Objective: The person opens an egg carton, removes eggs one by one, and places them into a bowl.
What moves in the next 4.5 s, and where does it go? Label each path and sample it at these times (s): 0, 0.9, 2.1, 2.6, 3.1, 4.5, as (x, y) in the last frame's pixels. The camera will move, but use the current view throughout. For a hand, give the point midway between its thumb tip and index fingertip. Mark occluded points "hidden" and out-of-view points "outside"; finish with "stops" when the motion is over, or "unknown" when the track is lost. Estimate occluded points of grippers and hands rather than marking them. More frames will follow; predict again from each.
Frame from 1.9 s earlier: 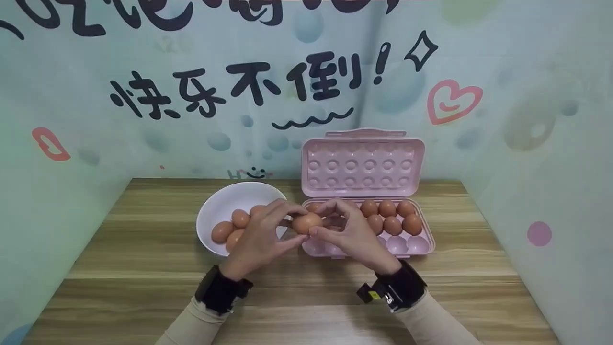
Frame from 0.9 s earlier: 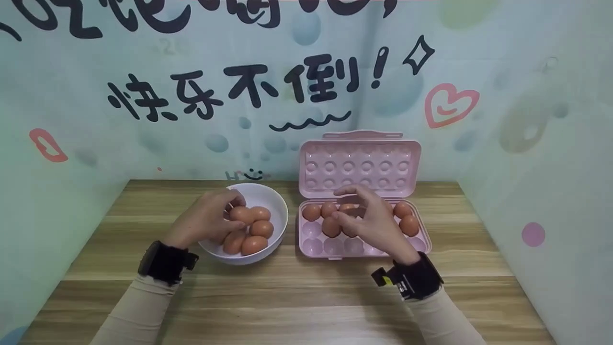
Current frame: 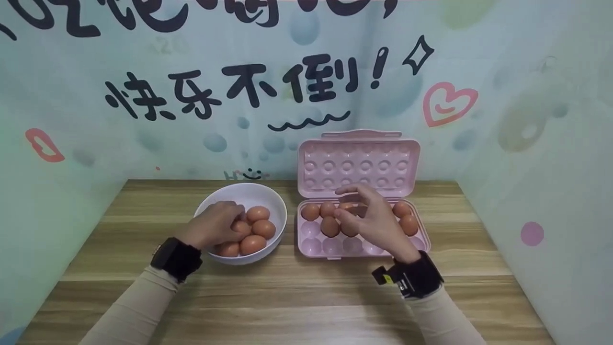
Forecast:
left hand: (240, 223) (258, 211) (281, 211) (281, 212) (281, 210) (315, 215)

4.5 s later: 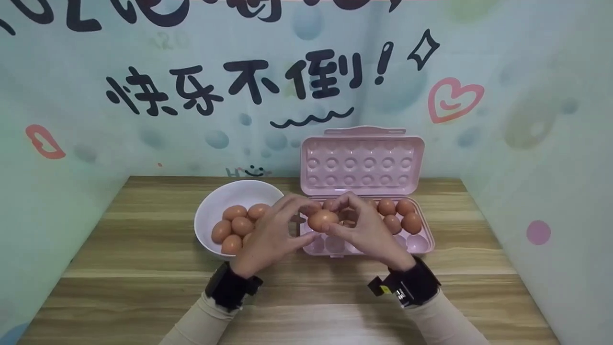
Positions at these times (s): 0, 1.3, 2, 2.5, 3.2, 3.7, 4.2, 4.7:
brown egg: (323, 220) (268, 203) (224, 212) (224, 214) (224, 217) stops
left hand: (317, 214) (269, 197) (226, 205) (222, 207) (226, 209) (227, 207) (260, 199) (284, 206)
right hand: (324, 211) (344, 197) (346, 200) (346, 201) (345, 202) (347, 202) (348, 205) (347, 213)

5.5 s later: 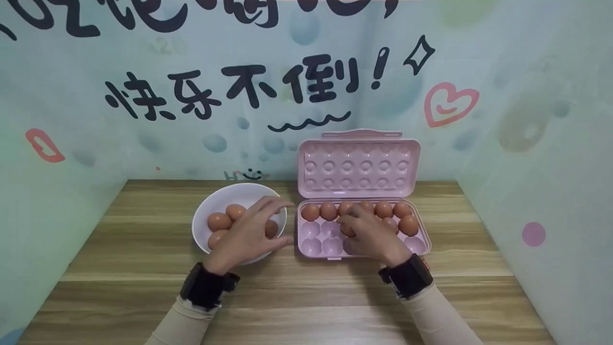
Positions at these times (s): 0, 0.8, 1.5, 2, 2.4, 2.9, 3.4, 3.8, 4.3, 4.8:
brown egg: (349, 228) (349, 227) (331, 214) (315, 227) (309, 228) (263, 223) (232, 225) (230, 230) (230, 231) hidden
left hand: (292, 215) (293, 215) (299, 212) (310, 222) (308, 221) (264, 215) (236, 218) (239, 222) (236, 223) (249, 207)
right hand: (345, 229) (350, 227) (330, 208) (314, 217) (312, 219) (340, 200) (351, 194) (354, 195) (357, 193) (364, 195)

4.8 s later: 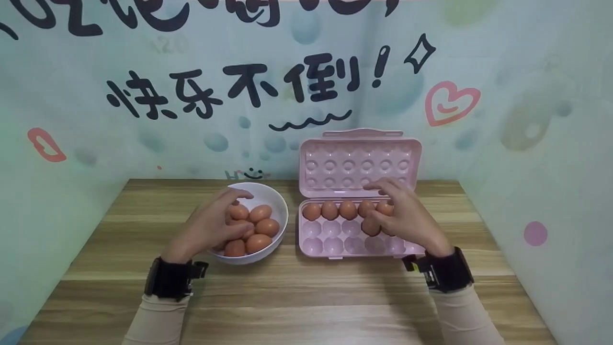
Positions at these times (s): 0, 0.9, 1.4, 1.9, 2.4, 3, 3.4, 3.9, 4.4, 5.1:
brown egg: (371, 226) (371, 226) (370, 228) (370, 228) (368, 226) (368, 226) (362, 211) (331, 218) (314, 230) (277, 217)
left hand: (250, 206) (280, 211) (290, 220) (292, 222) (293, 221) (292, 221) (295, 217) (305, 220) (311, 225) (278, 212)
right hand: (365, 194) (368, 204) (364, 216) (366, 226) (372, 230) (369, 220) (357, 206) (330, 210) (314, 221) (342, 200)

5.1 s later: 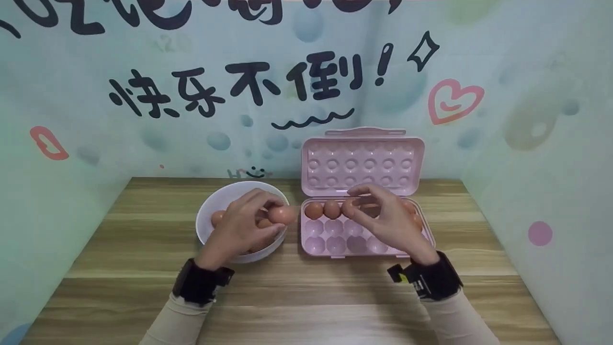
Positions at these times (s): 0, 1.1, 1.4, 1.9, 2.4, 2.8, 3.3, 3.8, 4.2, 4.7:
brown egg: (282, 215) (254, 237) (247, 243) stops
brown egg: (392, 225) (392, 225) (392, 225) (392, 225) (392, 225) (392, 225) (392, 224) (391, 223) (392, 223) (380, 206)
right hand: (346, 197) (379, 185) (380, 186) (383, 187) (389, 202) (387, 208) (387, 216) (392, 222) (389, 218) (378, 200)

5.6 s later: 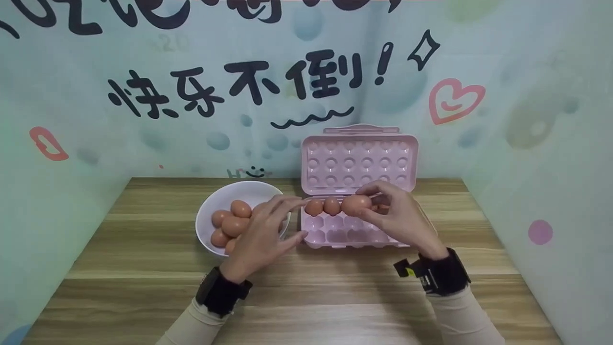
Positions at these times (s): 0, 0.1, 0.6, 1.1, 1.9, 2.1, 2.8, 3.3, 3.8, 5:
brown egg: (356, 205) (346, 208) (316, 228) (306, 222) (259, 222) (262, 224) (267, 225) (271, 225) (271, 225) hidden
left hand: (305, 210) (307, 210) (315, 222) (307, 216) (266, 215) (266, 218) (269, 218) (271, 214) (281, 204) (301, 214)
right hand: (352, 199) (344, 202) (316, 217) (319, 214) (372, 190) (382, 186) (393, 184) (398, 183) (407, 190) (405, 216)

